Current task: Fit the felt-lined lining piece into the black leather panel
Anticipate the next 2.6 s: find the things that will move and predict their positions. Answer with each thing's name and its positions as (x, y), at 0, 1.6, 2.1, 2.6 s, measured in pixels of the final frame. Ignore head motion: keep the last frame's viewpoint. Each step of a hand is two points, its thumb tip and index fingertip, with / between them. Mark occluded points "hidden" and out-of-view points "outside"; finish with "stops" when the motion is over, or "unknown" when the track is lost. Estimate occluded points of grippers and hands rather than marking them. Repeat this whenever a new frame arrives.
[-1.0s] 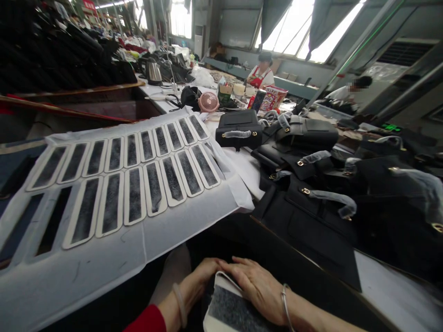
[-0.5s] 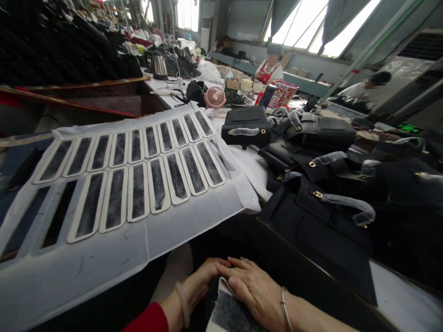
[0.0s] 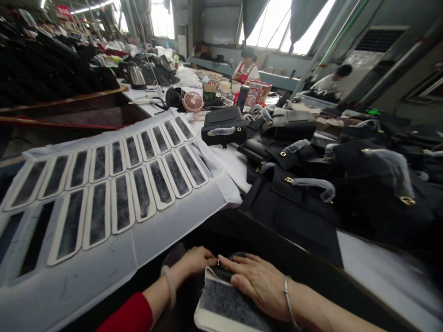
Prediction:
black leather panel with felt-lined lining piece: (228, 302) (287, 316) stops
left hand: (223, 259)/(216, 266) outside (291, 331)/outside (290, 328)/outside

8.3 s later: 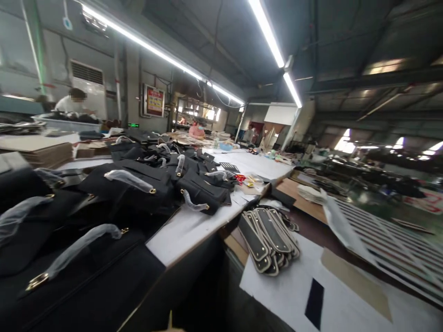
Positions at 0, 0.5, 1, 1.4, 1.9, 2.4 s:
yellow scraper tool with curved notch: hidden hidden (204, 325) outside outside outside

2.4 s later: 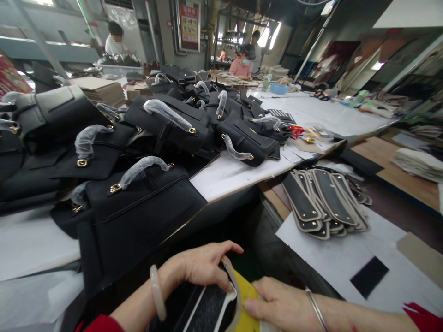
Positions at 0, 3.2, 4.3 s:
black leather panel with felt-lined lining piece: (206, 311) (205, 327) outside
yellow scraper tool with curved notch: (247, 302) hidden (238, 243)
left hand: (235, 302)/(244, 257) (209, 275)/(218, 269) (208, 276)/(203, 311)

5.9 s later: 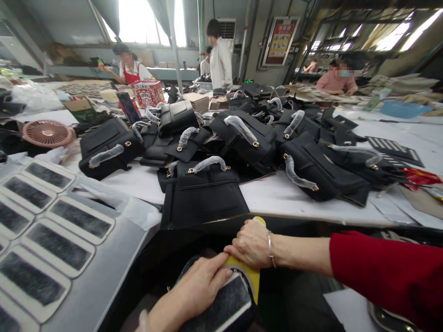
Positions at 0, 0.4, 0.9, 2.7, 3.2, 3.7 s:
black leather panel with felt-lined lining piece: (223, 304) (217, 317) (209, 314) hidden hidden outside
yellow scraper tool with curved notch: (249, 267) (249, 284) (271, 270) (160, 310) (131, 329) outside
left hand: (232, 269)/(235, 274) (234, 274)/(234, 284) (232, 271)/(239, 267) unknown
right hand: (226, 247)/(242, 251) (229, 255)/(245, 266) (258, 242)/(259, 277) (141, 305)/(160, 297) outside/(130, 315) outside/(125, 318)

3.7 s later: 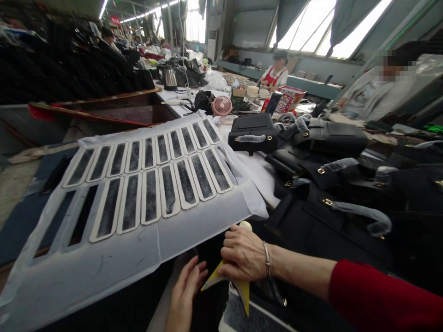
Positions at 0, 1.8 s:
black leather panel with felt-lined lining piece: (251, 318) outside
yellow scraper tool with curved notch: (235, 277) (252, 300)
left hand: (201, 264)/(201, 258) (234, 287)/(239, 282)
right hand: (217, 273)/(231, 262) (232, 284)/(245, 283)

